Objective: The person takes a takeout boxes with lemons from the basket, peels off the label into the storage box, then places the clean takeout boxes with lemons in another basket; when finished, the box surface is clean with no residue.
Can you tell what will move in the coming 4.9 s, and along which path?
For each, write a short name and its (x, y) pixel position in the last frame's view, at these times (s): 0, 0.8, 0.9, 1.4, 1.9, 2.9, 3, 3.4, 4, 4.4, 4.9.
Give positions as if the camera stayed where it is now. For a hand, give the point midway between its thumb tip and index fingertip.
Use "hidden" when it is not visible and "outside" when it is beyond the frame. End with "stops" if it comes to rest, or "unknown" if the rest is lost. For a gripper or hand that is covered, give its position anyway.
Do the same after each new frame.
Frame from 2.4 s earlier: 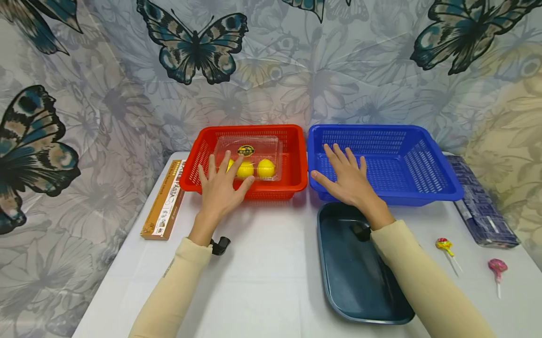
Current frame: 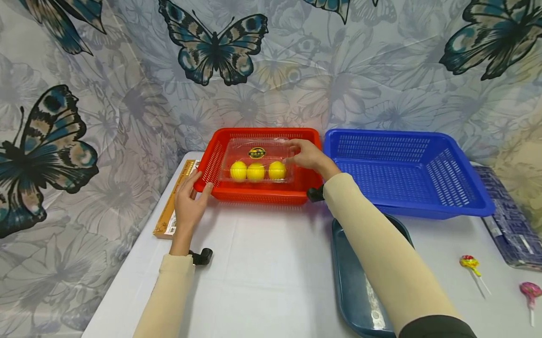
clear plastic takeout box with three lemons: (257, 161) (254, 161) (254, 160) (255, 161) (254, 161) (259, 159) (259, 158) (261, 154) (271, 151) (279, 160) (284, 179)
round black and gold label sticker: (257, 153) (254, 153) (254, 153) (255, 153) (253, 152) (256, 152) (256, 150) (258, 144) (270, 142) (278, 151) (282, 171)
right hand: (291, 153) (288, 151) (288, 151) (288, 156) (285, 156) (289, 147) (290, 146) (293, 141) (311, 142) (322, 150) (330, 173)

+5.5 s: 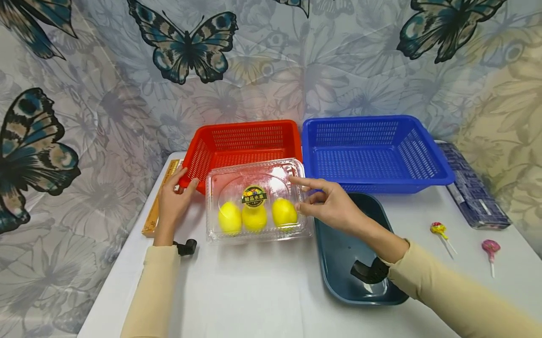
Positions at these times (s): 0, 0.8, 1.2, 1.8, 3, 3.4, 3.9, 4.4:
clear plastic takeout box with three lemons: (257, 202) (256, 226) (252, 229) stops
round black and gold label sticker: (254, 197) (251, 219) stops
left hand: (198, 173) (198, 172) (197, 172) (198, 171) (230, 209) (237, 218) stops
right hand: (300, 194) (294, 218) (291, 223) (292, 222) (285, 192) (271, 201) (258, 213) (255, 216)

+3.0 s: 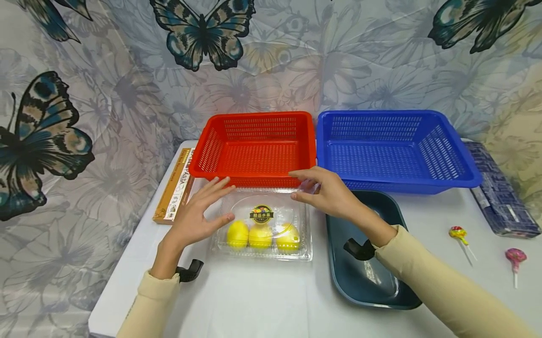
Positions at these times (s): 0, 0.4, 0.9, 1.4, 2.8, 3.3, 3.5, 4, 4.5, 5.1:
left hand: (241, 202) (248, 211) stops
right hand: (298, 188) (283, 196) (269, 207) (266, 211) (264, 217) (267, 217) (263, 215) (267, 215) (269, 213) (268, 210)

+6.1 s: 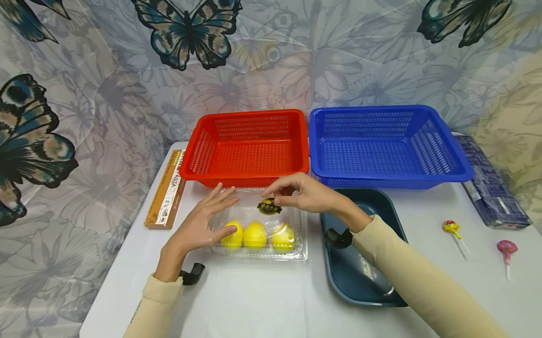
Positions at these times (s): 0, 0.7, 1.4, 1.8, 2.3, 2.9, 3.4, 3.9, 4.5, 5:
round black and gold label sticker: (269, 207) (321, 198) (340, 216) (340, 225) stops
right hand: (276, 201) (330, 193) (347, 210) (346, 221) (347, 221) (351, 216) (361, 206) (398, 180) (444, 159) (452, 155)

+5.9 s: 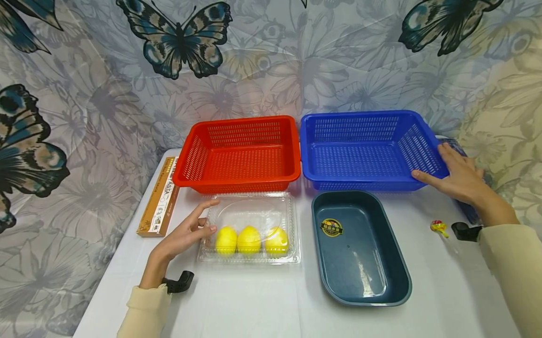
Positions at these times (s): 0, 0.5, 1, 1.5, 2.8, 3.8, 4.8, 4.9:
clear plastic takeout box with three lemons: (250, 228) (251, 228) (248, 226) (256, 214) (310, 147) (352, 132) (361, 139) (362, 139)
left hand: (224, 216) (224, 218) (218, 216) (222, 201) (277, 137) (326, 121) (347, 124) (348, 125)

